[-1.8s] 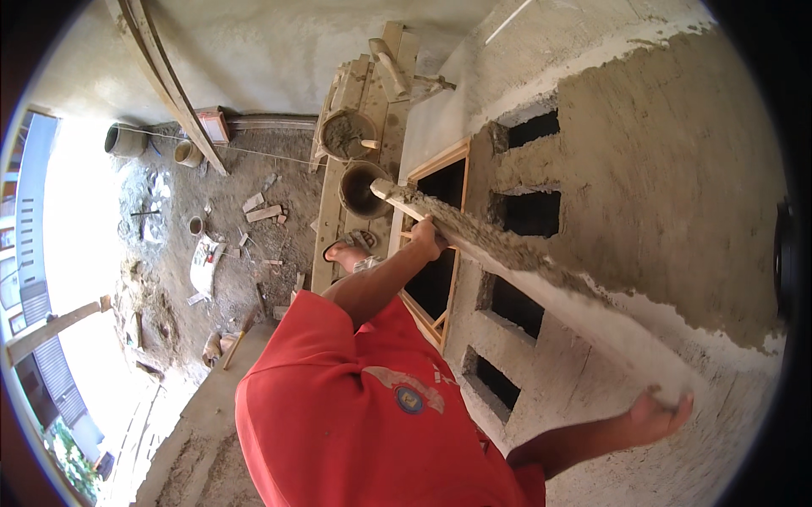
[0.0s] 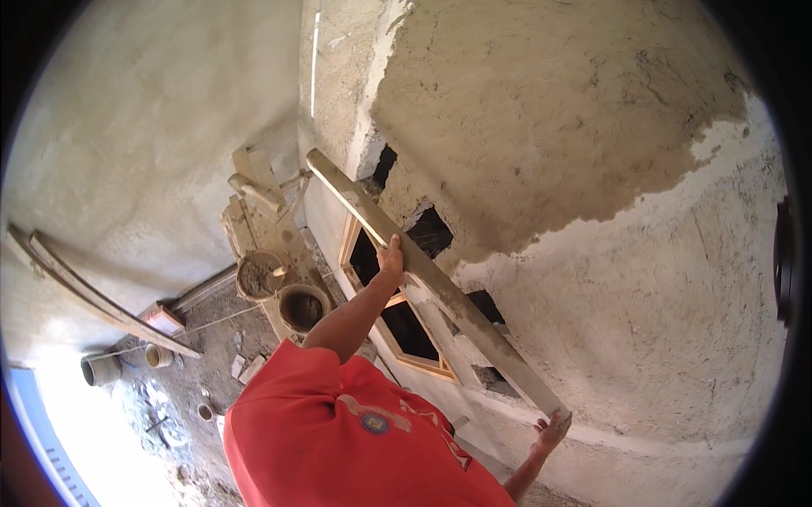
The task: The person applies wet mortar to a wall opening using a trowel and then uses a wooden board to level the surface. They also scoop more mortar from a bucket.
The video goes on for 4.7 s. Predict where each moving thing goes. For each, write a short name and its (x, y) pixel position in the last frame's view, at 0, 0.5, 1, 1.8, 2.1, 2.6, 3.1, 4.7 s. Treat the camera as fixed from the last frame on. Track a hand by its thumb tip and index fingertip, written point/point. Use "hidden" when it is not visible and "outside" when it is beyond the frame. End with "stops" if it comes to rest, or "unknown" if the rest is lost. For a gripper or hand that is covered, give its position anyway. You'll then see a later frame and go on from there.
long wooden screed board: (438, 284) (425, 252) (434, 233) (439, 179) (454, 200) (446, 154) (458, 174) (484, 119)
left hand: (396, 234)/(394, 244) (409, 222)/(398, 229) (412, 189)/(406, 194) (394, 108)/(384, 123) (419, 143)/(407, 159) (383, 74)/(391, 88) (411, 116)/(410, 127) (380, 28)/(391, 32)
right hand: (556, 411)/(568, 411) (518, 402)/(514, 400) (524, 378)/(520, 378) (513, 326)/(537, 322) (533, 365)/(551, 358) (533, 300)/(549, 290) (557, 350)/(574, 343) (592, 260)/(610, 250)

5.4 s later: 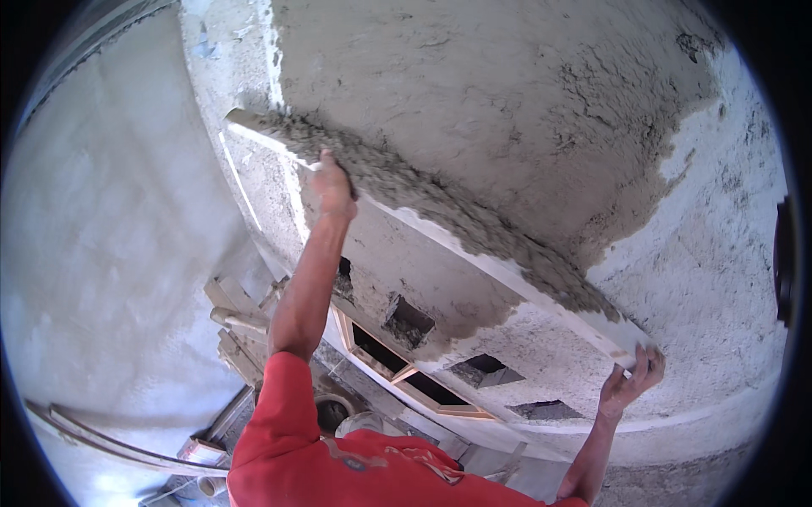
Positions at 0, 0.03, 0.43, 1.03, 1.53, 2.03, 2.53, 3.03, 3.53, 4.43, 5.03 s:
long wooden screed board: (438, 221) (442, 223) (455, 281) (461, 395) (458, 418) (400, 416) (374, 428) (457, 430) (451, 348) (402, 210) (443, 235)
left hand: (322, 150)/(339, 159) (329, 152)/(346, 162) (358, 220)/(374, 239) (380, 366)/(393, 365) (388, 405)/(400, 400) (348, 428)/(361, 415) (340, 429)/(354, 421) (365, 397)/(375, 392) (389, 299)/(382, 305) (326, 145)/(331, 155) (344, 165)/(354, 173)
right hand: (623, 358)/(642, 344) (627, 363)/(646, 349) (635, 403)/(656, 386) (659, 426)/(669, 395) (668, 400)/(671, 364) (476, 442)/(463, 426) (401, 486)/(388, 471) (643, 454)/(659, 423) (590, 439)/(601, 424) (566, 361)/(577, 342) (604, 372)/(616, 354)

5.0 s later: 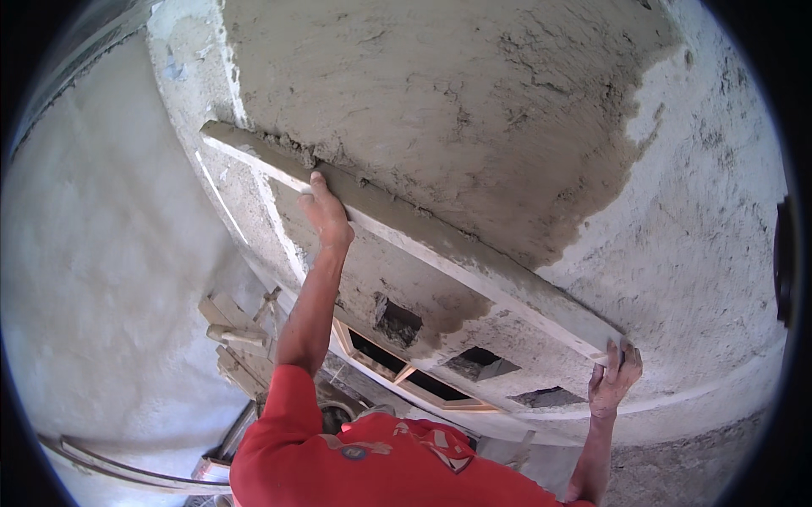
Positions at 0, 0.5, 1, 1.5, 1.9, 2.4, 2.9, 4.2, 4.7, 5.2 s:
long wooden screed board: (412, 232) (402, 170) (429, 214) (414, 113) (397, 51) (375, 111) (355, 104) (372, 203) (433, 383) (444, 441)
left hand: (310, 172)/(324, 178) (235, 97)/(251, 103) (299, 137)/(316, 143) (228, 50)/(241, 55) (215, 29)/(225, 30) (252, 55)/(269, 71) (252, 57)/(260, 76) (201, 131)/(229, 138) (323, 352)/(338, 349) (367, 422)/(378, 415)
right hand: (600, 359)/(610, 340) (592, 284)/(597, 251) (621, 347)/(632, 325) (630, 255)/(642, 221) (629, 182)/(633, 119) (626, 289)/(639, 256) (622, 282)/(643, 249) (650, 363)/(678, 321) (653, 410)/(664, 369) (653, 424)/(671, 386)

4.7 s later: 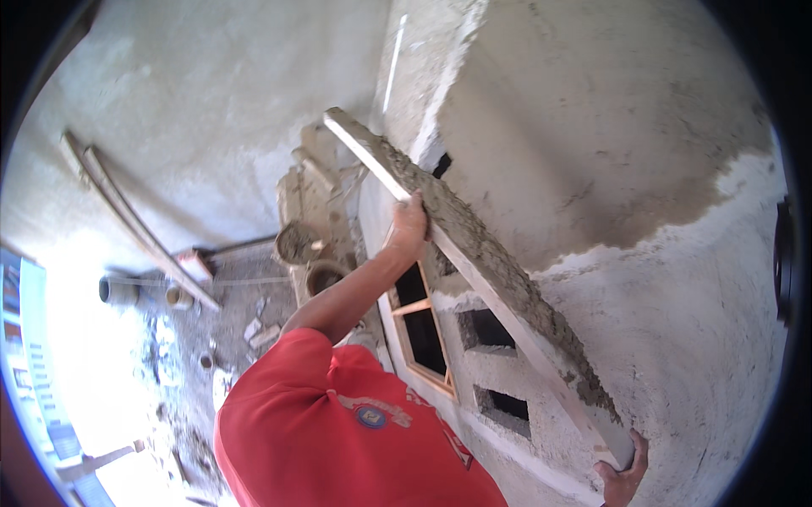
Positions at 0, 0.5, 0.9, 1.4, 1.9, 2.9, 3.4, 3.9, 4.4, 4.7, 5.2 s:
long wooden screed board: (485, 266) (442, 331) (409, 306) (371, 285) (454, 325) (530, 193) (575, 69) (600, 66) (622, 70) (648, 1) (599, 83)
left hand: (418, 191)/(427, 200) (382, 284)/(395, 287) (351, 292)/(363, 290) (335, 294)/(359, 300) (379, 280)/(390, 280) (514, 149)/(500, 153) outside/(543, 11) outside/(559, 2) outside/(572, 8) outside (557, 5)/(560, 27)
right hand: (597, 462)/(631, 434) (611, 447)/(648, 419) (501, 357)/(530, 293) (376, 279)/(375, 251) (615, 424)/(652, 389) (554, 403)/(576, 392) (628, 319)/(657, 301) (653, 332)/(679, 315) (680, 360)/(704, 353) (749, 293)/(774, 267) (669, 367)/(692, 354)

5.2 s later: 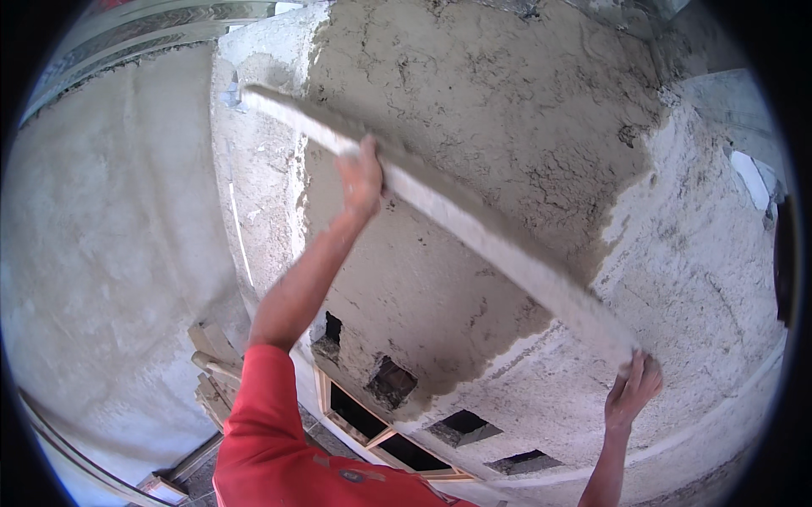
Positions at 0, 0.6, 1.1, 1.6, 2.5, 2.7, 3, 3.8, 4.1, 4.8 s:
long wooden screed board: (447, 213) (458, 160) (532, 75) (548, 52) (705, 166) (613, 185) (465, 227) (393, 309) (390, 318) (375, 376)
left hand: (371, 138)/(381, 160) (373, 91)/(375, 116) (346, 6)/(353, 20) outside/(352, 9) outside/(385, 6) (351, 39)/(363, 58) (339, 134)/(343, 144) (349, 259)/(346, 267) (352, 280)/(346, 287) (346, 354)/(342, 358)
right hand: (627, 370)/(640, 349) (656, 333)/(671, 309) (695, 220)/(705, 182) (702, 177)/(708, 135) unknown

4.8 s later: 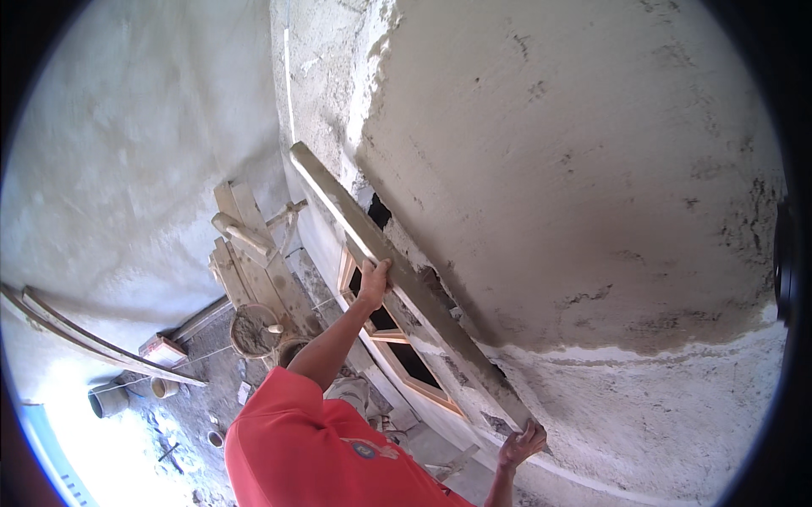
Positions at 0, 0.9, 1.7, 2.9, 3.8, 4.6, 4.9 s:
long wooden screed board: (416, 295) (476, 195) (505, 234) (632, 86) hidden (519, 355) (471, 436)
left hand: (389, 258)/(383, 261) (417, 93)/(418, 109) (448, 134)/(448, 152) outside unknown
right hand: (520, 435)/(532, 422) (574, 399)/(596, 388) (593, 436)/(613, 423) (691, 430)/(715, 417) unknown

